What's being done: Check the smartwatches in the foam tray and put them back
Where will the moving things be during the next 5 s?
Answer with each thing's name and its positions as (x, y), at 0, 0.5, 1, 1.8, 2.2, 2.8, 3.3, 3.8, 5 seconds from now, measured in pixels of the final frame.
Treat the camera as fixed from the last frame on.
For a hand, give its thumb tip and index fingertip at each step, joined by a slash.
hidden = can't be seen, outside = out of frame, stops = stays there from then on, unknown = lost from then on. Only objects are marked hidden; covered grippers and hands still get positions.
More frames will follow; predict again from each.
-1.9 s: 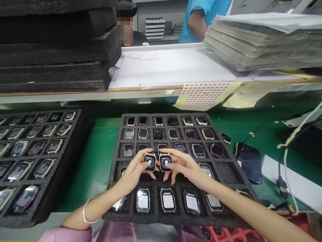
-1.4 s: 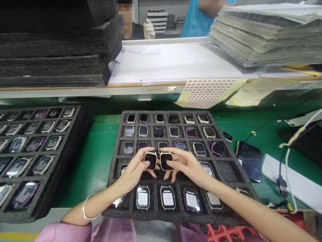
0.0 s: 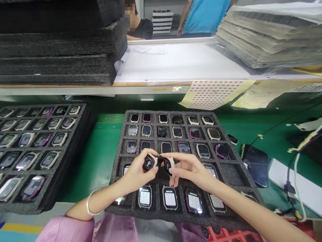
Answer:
cream-cased smartwatch: (169, 166) (168, 166) (169, 165) (170, 166) (168, 164) (172, 160) (171, 160) (168, 163) (167, 165)
left hand: (155, 167)/(157, 156) (153, 167)/(156, 156) (153, 165)/(155, 154) (153, 165)/(154, 154) (156, 165)/(155, 150) (153, 159)/(158, 147) (157, 165)/(159, 150) (155, 167)/(157, 155) (154, 166)/(156, 155)
right hand: (170, 169)/(160, 153) (169, 170)/(159, 153) (169, 169)/(158, 153) (170, 170)/(159, 154) (171, 166)/(160, 149) (171, 162)/(164, 144) (170, 162)/(164, 145) (169, 166)/(160, 148) (168, 169)/(158, 153)

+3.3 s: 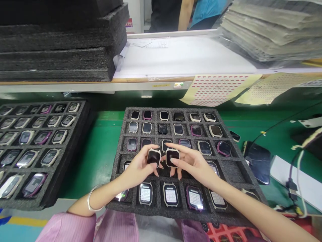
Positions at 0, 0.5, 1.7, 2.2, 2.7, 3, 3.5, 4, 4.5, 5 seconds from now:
cream-cased smartwatch: (173, 158) (169, 161) (168, 163) (168, 164) (168, 164) (169, 163) (169, 164) (172, 156) (173, 157) (172, 159)
left hand: (158, 163)/(160, 147) (156, 165)/(158, 153) (155, 164)/(157, 153) (156, 165)/(158, 153) (156, 164)/(158, 153) (156, 163)/(157, 151) (154, 163)/(156, 152) (153, 156)/(158, 146) (154, 157)/(159, 147) (152, 165)/(156, 147)
right hand: (171, 160)/(165, 142) (170, 164)/(161, 146) (169, 167)/(159, 150) (170, 169)/(158, 152) (169, 169)/(158, 151) (170, 168)/(159, 150) (171, 168)/(160, 153) (172, 158)/(165, 143) (173, 158)/(166, 142) (169, 172)/(163, 143)

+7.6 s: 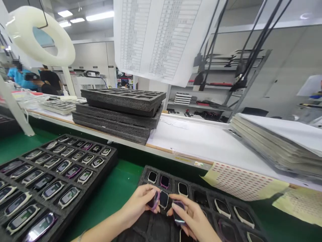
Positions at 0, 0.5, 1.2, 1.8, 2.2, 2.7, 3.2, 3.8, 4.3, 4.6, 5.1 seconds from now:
purple-cased smartwatch: (153, 199) (152, 200) (151, 211) (152, 213) (152, 213) (152, 214) (151, 213) (154, 210) (156, 214) (156, 214) (154, 220)
purple-cased smartwatch: (178, 212) (168, 210) (170, 223) (168, 224) (169, 225) (168, 225) (169, 227) (173, 225) (175, 224) (175, 225) (170, 227)
left hand: (157, 189)/(160, 193) (161, 207)/(159, 196) (157, 218)/(158, 201) (156, 220)/(160, 205) (157, 220)/(160, 203) (156, 221)/(160, 206) (156, 220)/(160, 205) (157, 217)/(159, 200) (156, 217)/(161, 204) (158, 219)/(161, 205) (158, 229)/(162, 216)
right hand: (171, 204)/(167, 198) (169, 211)/(161, 193) (171, 224)/(162, 207) (169, 224)/(160, 207) (170, 225)/(161, 209) (170, 224)/(160, 208) (171, 226)/(161, 209) (175, 219)/(166, 211) (176, 223)/(168, 203) (173, 224)/(168, 205) (169, 229)/(161, 212)

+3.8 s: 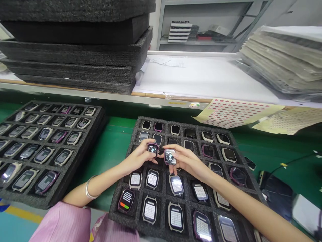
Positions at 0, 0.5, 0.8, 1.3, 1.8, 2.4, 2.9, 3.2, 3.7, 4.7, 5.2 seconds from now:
left hand: (155, 154)/(156, 141) (154, 154)/(159, 144) (156, 155)/(159, 144) (157, 160)/(160, 151) (155, 160)/(160, 151) (156, 158)/(159, 149) (156, 160)/(159, 151) (156, 160)/(159, 151) (156, 159)/(158, 151) (155, 152)/(158, 142) (155, 152)/(159, 144)
right hand: (172, 153)/(163, 148) (172, 154)/(165, 142) (170, 156)/(165, 143) (167, 160)/(159, 149) (167, 161)/(159, 150) (168, 162)/(159, 147) (168, 162)/(159, 149) (169, 163)/(160, 149) (169, 164)/(159, 152) (171, 156)/(165, 146) (172, 154)/(165, 144)

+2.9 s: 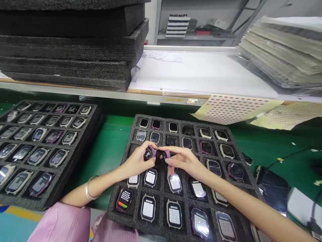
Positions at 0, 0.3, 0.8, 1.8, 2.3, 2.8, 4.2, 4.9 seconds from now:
left hand: (154, 158)/(157, 149) (154, 158)/(157, 149) (154, 157)/(156, 149) (153, 150)/(156, 140) (153, 150)/(157, 142) (155, 160)/(159, 150) stops
right hand: (166, 160)/(157, 147) (167, 161)/(158, 147) (167, 162)/(158, 150) (169, 154)/(163, 144) (170, 152)/(163, 142) (166, 161)/(157, 149) (166, 161)/(158, 147) (167, 161)/(158, 146)

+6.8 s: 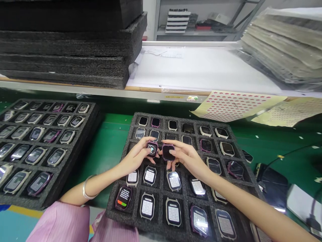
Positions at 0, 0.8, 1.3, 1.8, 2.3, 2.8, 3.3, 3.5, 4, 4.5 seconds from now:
purple-cased smartwatch: (151, 149) (149, 150) (157, 142) (165, 146) (164, 147) (164, 147) (164, 147) (164, 148) (163, 148) (163, 143)
purple-cased smartwatch: (169, 152) (167, 154) (176, 150) (186, 151) (182, 151) (182, 152) (182, 152) (182, 153) (184, 153) (183, 147)
left hand: (151, 148)/(157, 139) (156, 155)/(156, 145) (163, 147)/(164, 134) (172, 150)/(174, 140) (171, 152)/(175, 143) (171, 152)/(174, 142) (171, 152)/(173, 142) (171, 153)/(173, 143) (170, 152)/(173, 142) (165, 142)/(170, 133)
right hand: (169, 150)/(162, 140) (168, 155)/(160, 144) (180, 151)/(169, 137) (191, 152)/(180, 137) (184, 152)/(173, 137) (184, 153)/(173, 138) (184, 154)/(174, 139) (184, 155)/(174, 140) (186, 155)/(176, 140) (185, 147)/(177, 136)

